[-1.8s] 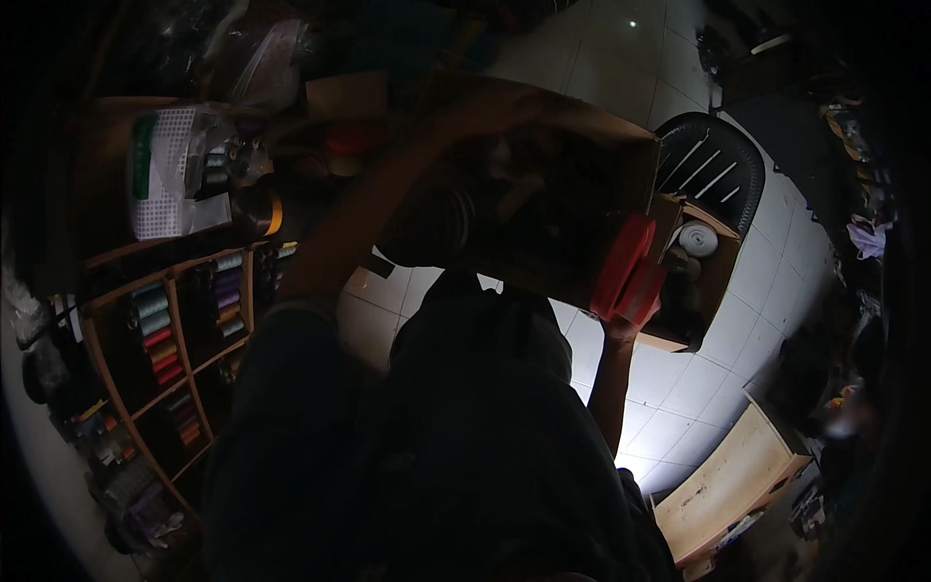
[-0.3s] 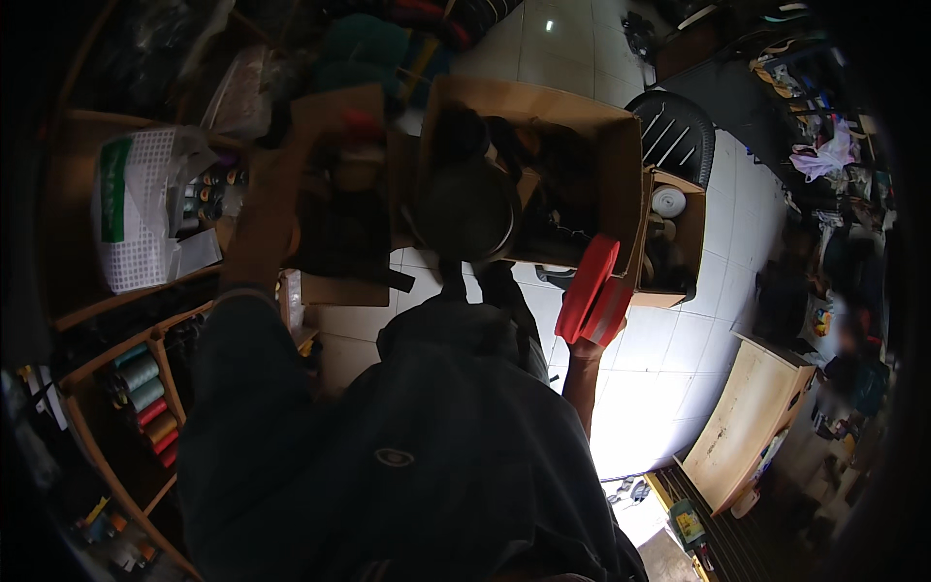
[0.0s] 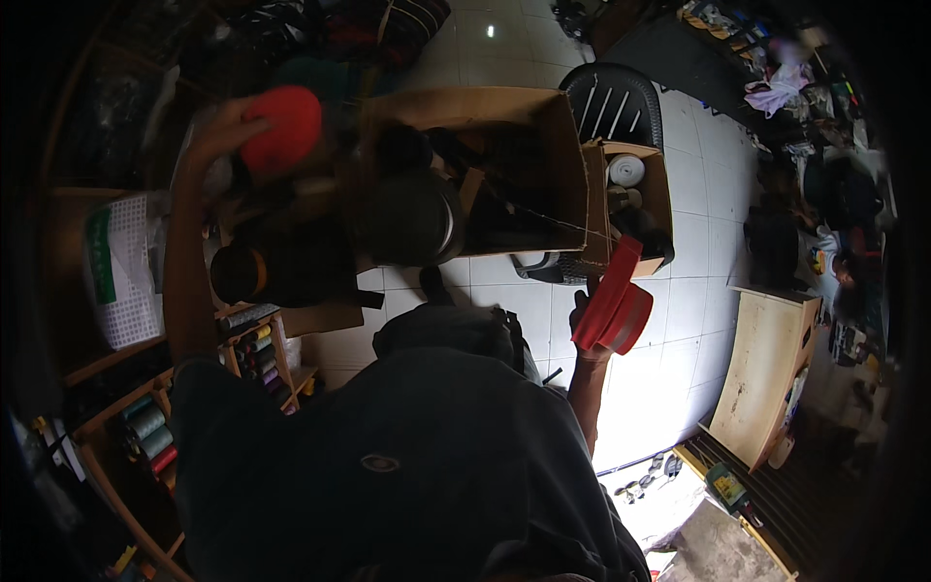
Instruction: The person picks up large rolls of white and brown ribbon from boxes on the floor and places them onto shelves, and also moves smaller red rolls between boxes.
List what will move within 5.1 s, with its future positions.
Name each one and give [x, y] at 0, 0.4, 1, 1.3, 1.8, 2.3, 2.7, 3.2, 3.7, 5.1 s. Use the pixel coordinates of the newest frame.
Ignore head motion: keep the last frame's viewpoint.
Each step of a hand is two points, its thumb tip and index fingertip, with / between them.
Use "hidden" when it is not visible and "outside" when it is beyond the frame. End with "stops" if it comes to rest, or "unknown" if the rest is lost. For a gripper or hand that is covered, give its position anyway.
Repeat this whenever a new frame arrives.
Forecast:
stack of red ribbon rolls: [614, 301] [712, 420] [712, 491] [717, 499] [741, 474] [761, 414] [794, 338] [813, 238] [816, 181] [824, 80]
flat red ribbon roll: [281, 129] [489, 154] [661, 377] [673, 404] [805, 331] [821, 322] [812, 271] [824, 197] [817, 158] hidden
left hand: [270, 121]/[276, 105] [424, 135]/[412, 109] [653, 362]/[659, 346] [675, 391]/[675, 384] [786, 300]/[786, 275] [806, 300]/[799, 292] [795, 250]/[787, 247] [800, 179]/[798, 179] [798, 150]/[791, 148] [815, 68]/[812, 68]
right hand: [620, 313]/[616, 283] [715, 425]/[725, 388] [709, 497]/[723, 474] [713, 508]/[728, 483] [736, 483]/[745, 460] [758, 426]/[764, 409] [798, 349]/[796, 335] [822, 254]/[812, 237] [826, 195]/[815, 182] unknown

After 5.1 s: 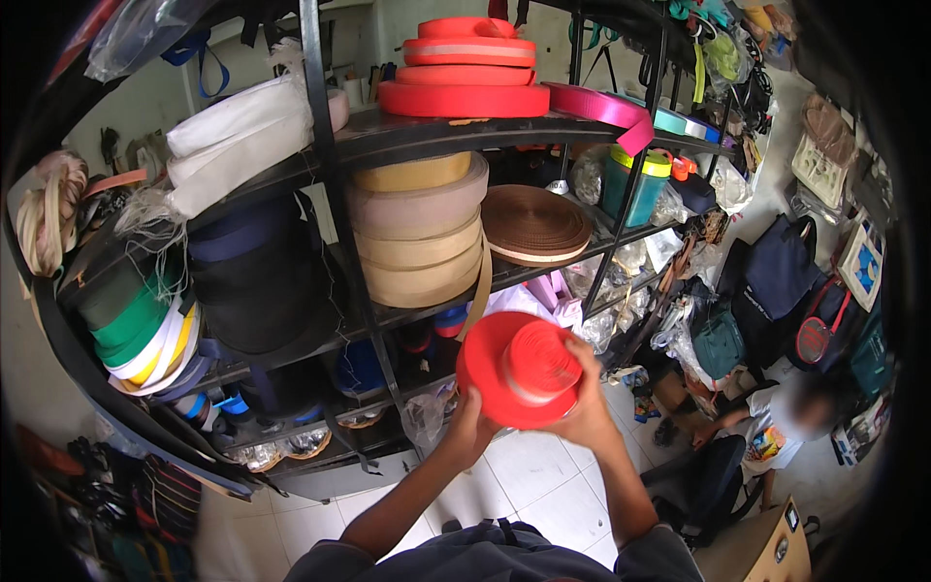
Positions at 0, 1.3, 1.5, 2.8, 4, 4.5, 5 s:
stack of red ribbon rolls: [529, 367] [612, 70] [587, 33] hidden hidden hidden hidden
flat red ribbon roll: [502, 390] [592, 93] [566, 45] hidden hidden hidden hidden
left hand: [471, 382]/[492, 359] [574, 57]/[569, 74] [491, 19]/outside outside outside [462, 272]/[434, 242] [422, 545]/[431, 542]
right hand: [524, 427]/[570, 342] [597, 108]/[652, 62] [572, 56]/[622, 20] outside outside [577, 230]/[576, 214] [510, 390]/[500, 386]

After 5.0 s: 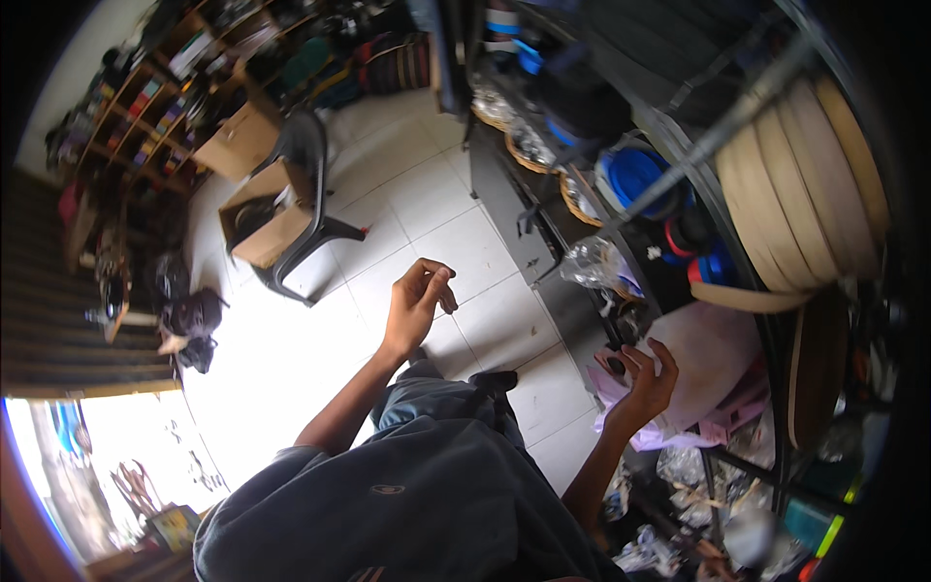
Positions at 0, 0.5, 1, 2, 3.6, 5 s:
dark green ribbon roll: hidden hidden hidden hidden [181, 100] [208, 97]
left hand: [444, 270]/[449, 281] [233, 324]/[251, 333] [193, 393]/[207, 397] [137, 337]/[137, 337] [153, 153]/[156, 152] [194, 96]/[208, 89]
right hand: [647, 358]/[650, 345] [368, 286]/[369, 275] [221, 287]/[221, 283] [148, 288]/[146, 290] [173, 161]/[176, 159] [206, 108]/[218, 108]

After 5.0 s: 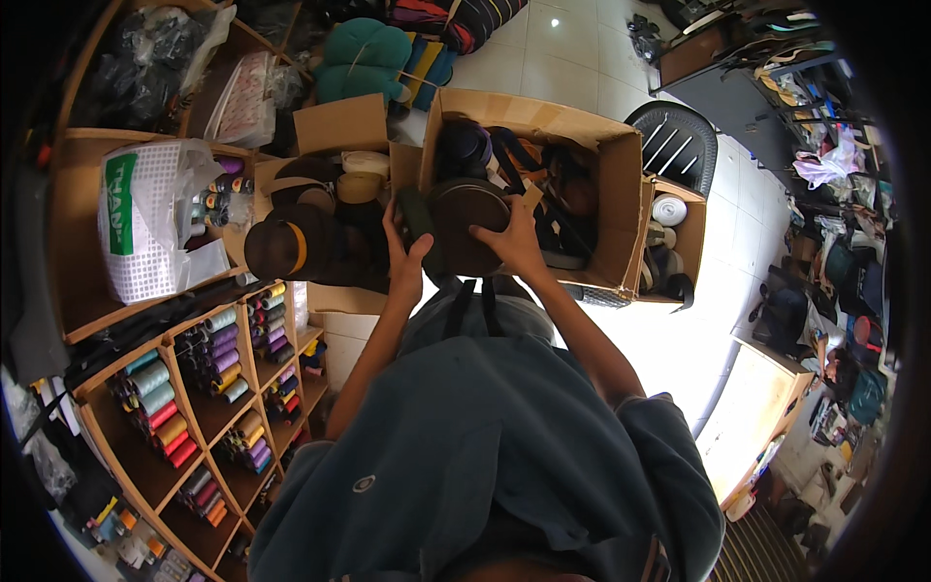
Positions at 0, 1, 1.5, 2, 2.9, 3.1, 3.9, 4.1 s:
dark green ribbon roll: [415, 215] [469, 211] [451, 219] [431, 205] hidden hidden hidden hidden
brown striped ribbon roll: [470, 221] [648, 295] [692, 294] [676, 284] [643, 311] [644, 311] [674, 447] [665, 473]
small brown striped ribbon roll: hidden [619, 281] [659, 277] [643, 265] [617, 285] [617, 283] [668, 416] [666, 444]
brown ribbon roll with pale stripe: [576, 189] hidden hidden hidden hidden hidden [662, 303] [673, 351]
left hand: [429, 236]/[397, 199] [471, 249]/[452, 176] [470, 253]/[465, 189] [553, 175]/[550, 176] [548, 166]/[532, 160] [545, 154]/[526, 146] [653, 267]/[648, 256] [674, 321]/[668, 312]
right hand: [473, 230]/[504, 202] [676, 302]/[665, 276] [707, 300]/[693, 280] [691, 292]/[673, 275] [658, 322]/[639, 308] [658, 322]/[640, 305] [675, 457]/[671, 439] [662, 484]/[662, 469]

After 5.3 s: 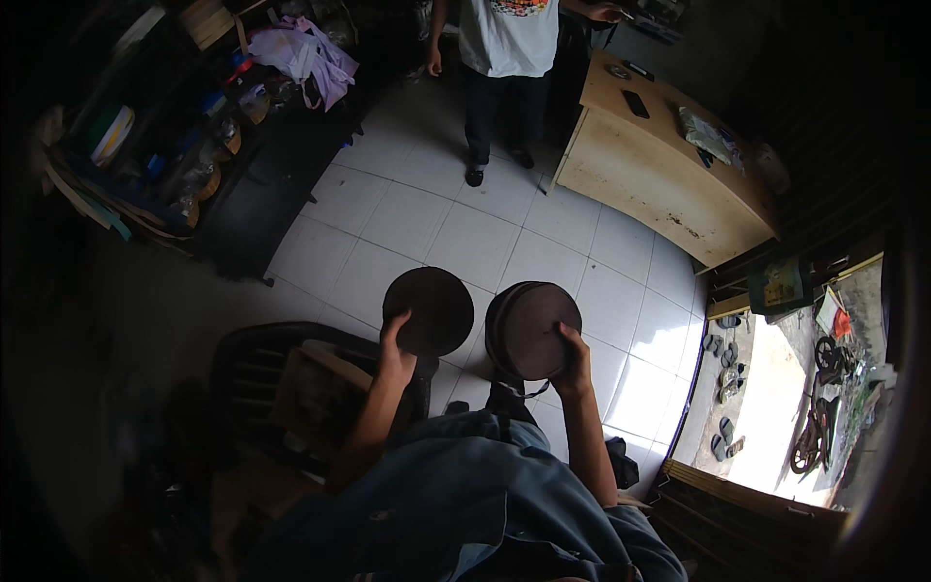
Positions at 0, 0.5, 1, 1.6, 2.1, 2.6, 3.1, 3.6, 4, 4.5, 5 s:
brown striped ribbon roll: [540, 330] [472, 190] [420, 104] [407, 37] [376, 18] [328, 14] [316, 14] [308, 9] [310, 19] [329, 28] [328, 24]
small brown striped ribbon roll: [498, 326] [434, 197] [392, 117] [387, 46] [360, 29] [312, 25] [303, 24] [296, 18] [292, 25] [307, 36] [304, 42]
brown ribbon roll with pale stripe: [428, 311] [379, 259] [341, 143] [301, 30] outside [244, 6] [245, 2] outside stops
left hand: [402, 313]/[412, 303] [365, 268]/[358, 260] [327, 146]/[325, 145] [290, 27]/[288, 32] outside/[233, 1] [236, 0]/[226, 12] outside/[227, 9] [298, 7]/[287, 19] [303, 15]/[294, 29] [312, 29]/[308, 43] [293, 42]/[297, 50]
right hand: [564, 324]/[545, 318] [488, 169]/[473, 178] [432, 88]/[425, 98] [417, 24]/[410, 33] [385, 7]/[379, 16] [335, 2]/[330, 12] [320, 3]/[315, 13] [312, 5]/[307, 16] [307, 13]/[303, 20] [328, 21]/[326, 24] [325, 14]/[323, 22]

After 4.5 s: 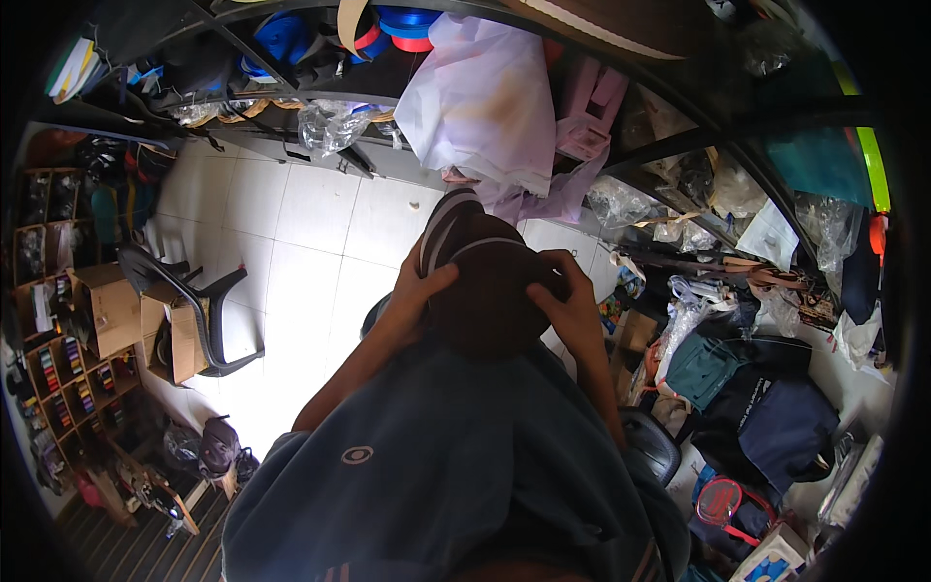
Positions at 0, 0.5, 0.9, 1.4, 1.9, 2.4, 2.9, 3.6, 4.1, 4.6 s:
brown striped ribbon roll: [490, 295] [540, 263] [621, 266] [750, 255] [751, 300] [773, 373] [779, 396] [713, 211] [664, 221] [651, 214]
small brown striped ribbon roll: [455, 237] [446, 223] [399, 203] [344, 298] [253, 156] [218, 196] [158, 219] outside outside outside
left hand: [455, 268]/[454, 233] [417, 207]/[437, 199] [373, 195]/[392, 186] [322, 298]/[364, 252] [233, 171]/[243, 149] [199, 209]/[206, 197] [145, 231]/[148, 218] outside unknown
right hand: [525, 284]/[536, 260] [579, 251]/[569, 229] [663, 262]/[646, 241] [771, 279]/[760, 259] [761, 323]/[754, 307] [774, 393]/[774, 381] [785, 419]/[785, 400] [764, 226]/[744, 191] [725, 231]/[701, 194] [712, 223]/[687, 187]

